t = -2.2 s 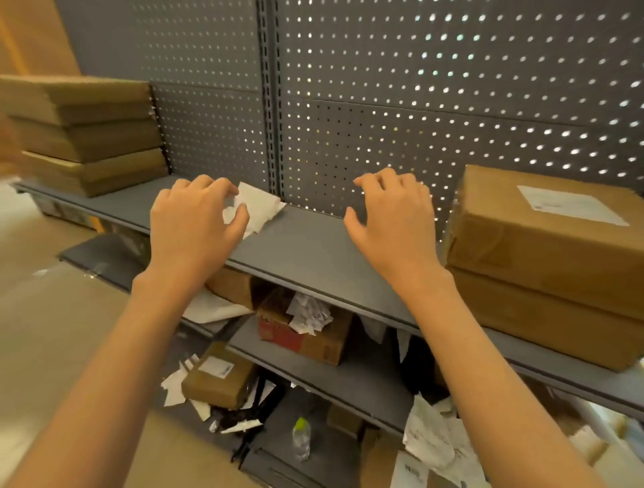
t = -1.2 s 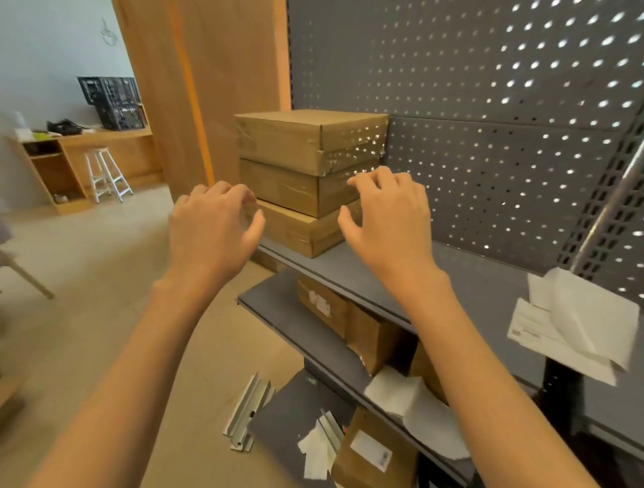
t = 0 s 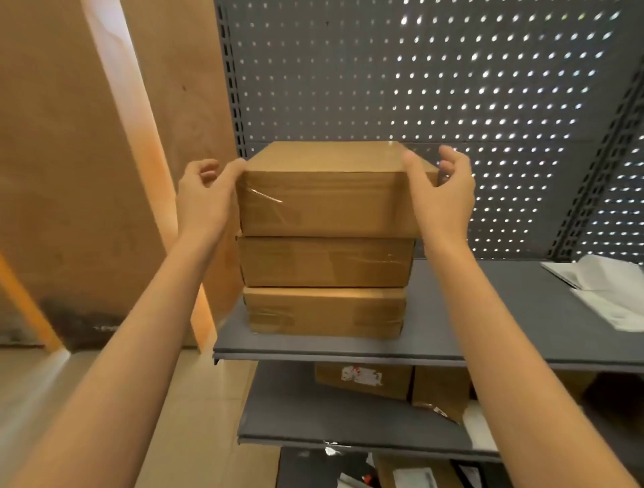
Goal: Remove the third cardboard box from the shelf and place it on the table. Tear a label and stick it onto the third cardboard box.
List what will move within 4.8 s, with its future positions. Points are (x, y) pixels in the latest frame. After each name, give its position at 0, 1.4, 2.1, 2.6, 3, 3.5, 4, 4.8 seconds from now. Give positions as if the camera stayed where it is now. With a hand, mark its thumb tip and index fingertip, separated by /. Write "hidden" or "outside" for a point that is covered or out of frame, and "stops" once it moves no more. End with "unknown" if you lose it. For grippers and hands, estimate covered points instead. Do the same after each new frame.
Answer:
flat brown cardboard box: (335, 188) (443, 147) (549, 216) (519, 276) stops
left hand: (242, 157)/(221, 159) (369, 132)/(358, 139) (505, 218)/(482, 218) (477, 277)/(450, 273) (469, 279)/(444, 276) (472, 277)/(446, 274) (537, 279)/(507, 262) (624, 256)/(602, 249)
right hand: (406, 151)/(440, 143) (547, 141)/(538, 150) outside (604, 284)/(597, 281) (594, 284)/(592, 282) (596, 285)/(594, 281) outside outside

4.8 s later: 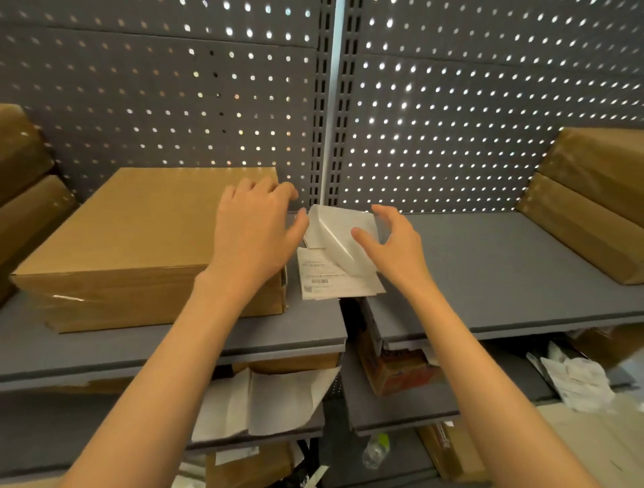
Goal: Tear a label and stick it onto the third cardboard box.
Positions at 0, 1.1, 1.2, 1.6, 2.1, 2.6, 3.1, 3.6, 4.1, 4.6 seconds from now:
white printed shipping label: hidden hidden hidden hidden (358, 195) (356, 167) (369, 178) (375, 185) (379, 200) (371, 198)
strip of labels on white backing paper: (340, 247) (375, 239) (381, 238) (397, 242) (396, 250) (393, 238) (381, 224) (377, 216) (368, 232) (365, 239)
left hand: (300, 205)/(287, 197) (329, 203)/(325, 189) (327, 208)/(332, 190) (345, 231)/(336, 198) (339, 212)/(345, 195) (351, 204)/(333, 168) (355, 209)/(342, 172) (357, 211)/(350, 181) (366, 215)/(338, 203) (365, 225)/(361, 224)
right hand: (355, 226)/(373, 201) (397, 211)/(382, 189) (410, 211)/(394, 194) (435, 197)/(438, 209) (409, 224)/(413, 201) (396, 220)/(397, 195) (386, 204)/(396, 213) (414, 161)/(395, 166) (383, 213)/(422, 184) (381, 221)/(416, 193)

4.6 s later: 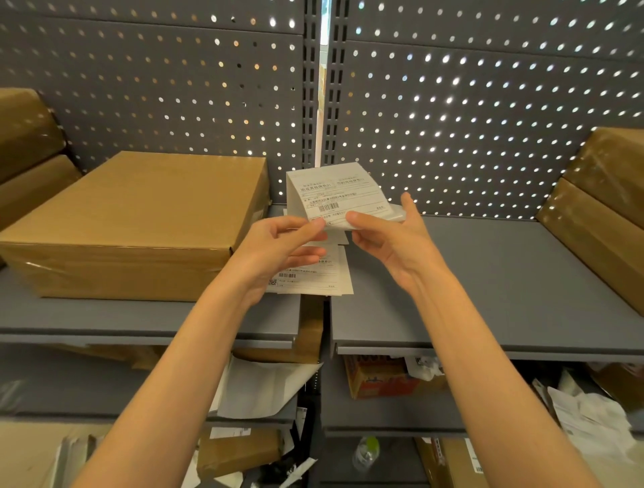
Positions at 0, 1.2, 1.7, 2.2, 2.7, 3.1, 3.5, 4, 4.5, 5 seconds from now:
white printed shipping label: (341, 194) (339, 188) (347, 196) (339, 217) (324, 214) (325, 225) (317, 233) (307, 232) (301, 238) (290, 248)
strip of labels on white backing paper: (334, 236) (335, 233) (341, 238) (387, 222) (376, 205) (381, 203) (374, 205) (366, 202) (359, 204) (347, 202)
left hand: (325, 221)/(327, 221) (314, 223)/(322, 232) (316, 226)/(323, 237) (304, 248)/(311, 264) (291, 252)/(297, 266) (287, 256)/(293, 271) (273, 258)/(281, 274) (258, 248)/(268, 262) (251, 254)/(259, 268) (239, 265)/(250, 277)
right hand: (348, 219)/(401, 193) (374, 200)/(383, 190) (385, 195)/(413, 185) (380, 199)/(401, 188) (369, 209)/(398, 187) (362, 217)/(398, 173) (362, 216)/(365, 173) (362, 213)/(361, 181) (370, 200)/(377, 191) (368, 194)/(375, 194)

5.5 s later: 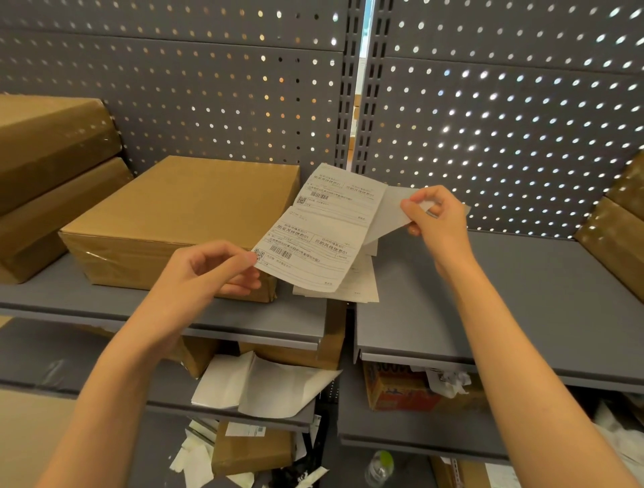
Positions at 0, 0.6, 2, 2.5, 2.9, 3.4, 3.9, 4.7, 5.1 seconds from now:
white printed shipping label: (311, 248) (286, 234) (286, 225) (254, 231) (199, 227) (130, 177) (164, 122) (193, 182) (199, 194)
strip of labels on white backing paper: (374, 209) (364, 207) (383, 265) stops
left hand: (256, 256)/(266, 265) (232, 246)/(245, 253) (270, 211)/(285, 220) (236, 221)/(253, 228) (169, 198)/(194, 212) (45, 181)/(63, 189) (120, 135)/(136, 162) (167, 174)/(152, 206) (176, 187)/(155, 213)
right hand: (405, 201)/(411, 200) (410, 206)/(414, 203) (324, 265)/(313, 273) (239, 251)/(253, 228) (238, 240)/(258, 227) (215, 174)/(203, 187) (221, 131)/(223, 121) (233, 181)/(234, 180) (240, 195)/(237, 193)

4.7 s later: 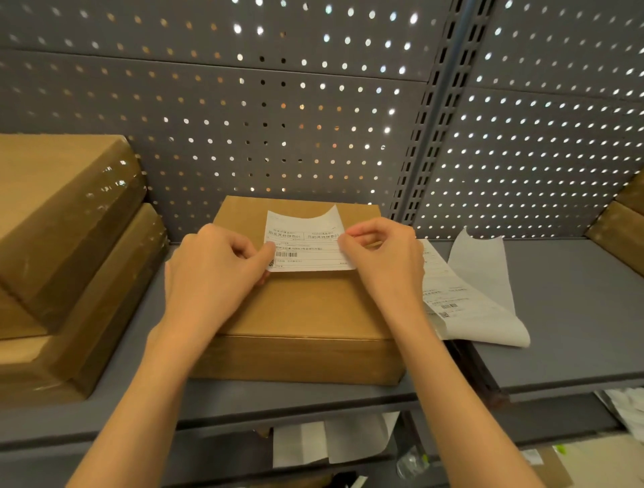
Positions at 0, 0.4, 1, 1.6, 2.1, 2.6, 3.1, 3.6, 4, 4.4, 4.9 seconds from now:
white printed shipping label: (307, 242) (307, 252) stops
left hand: (274, 236)/(264, 277) (280, 247)/(259, 281) (278, 251)/(250, 279) (267, 240)/(236, 272) (298, 248)/(302, 216) (287, 250)/(284, 222) (299, 271)/(302, 236) (281, 267)/(274, 230) (291, 301)/(294, 252) (267, 307)/(268, 254) (246, 287)/(224, 254)
right hand: (343, 233)/(344, 232) (344, 245)/(341, 243) (345, 247)/(341, 242) (359, 223)/(347, 230) (294, 246)/(297, 221) (326, 242)/(336, 225) (297, 271)/(301, 244) (338, 265)/(344, 240) (289, 301)/(293, 264) (342, 292)/(344, 262) (365, 290)/(374, 251)

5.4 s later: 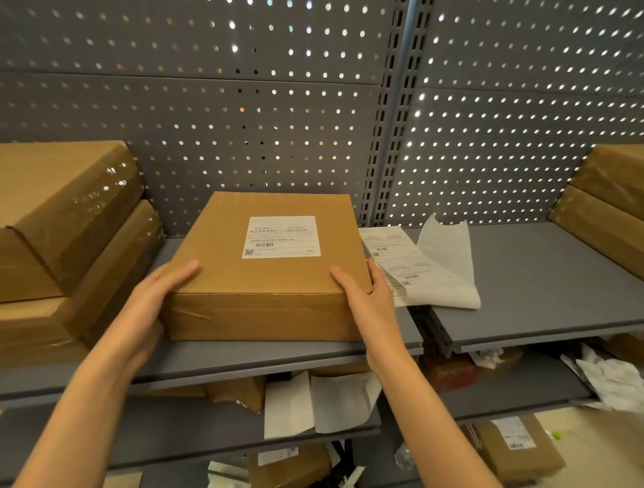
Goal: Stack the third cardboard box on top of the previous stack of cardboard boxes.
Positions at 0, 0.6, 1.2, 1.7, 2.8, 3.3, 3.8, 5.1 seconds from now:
flat brown cardboard box: (272, 265) (276, 194) (448, 182) outside outside outside outside outside
white printed shipping label: (282, 237) (292, 172) (477, 163) outside outside outside outside outside
left hand: (210, 266)/(209, 260) (193, 219)/(183, 185) (379, 206)/(356, 163) outside outside outside outside outside
right hand: (333, 264)/(362, 250) (353, 220)/(385, 196) (560, 233)/(597, 207) outside outside outside outside outside

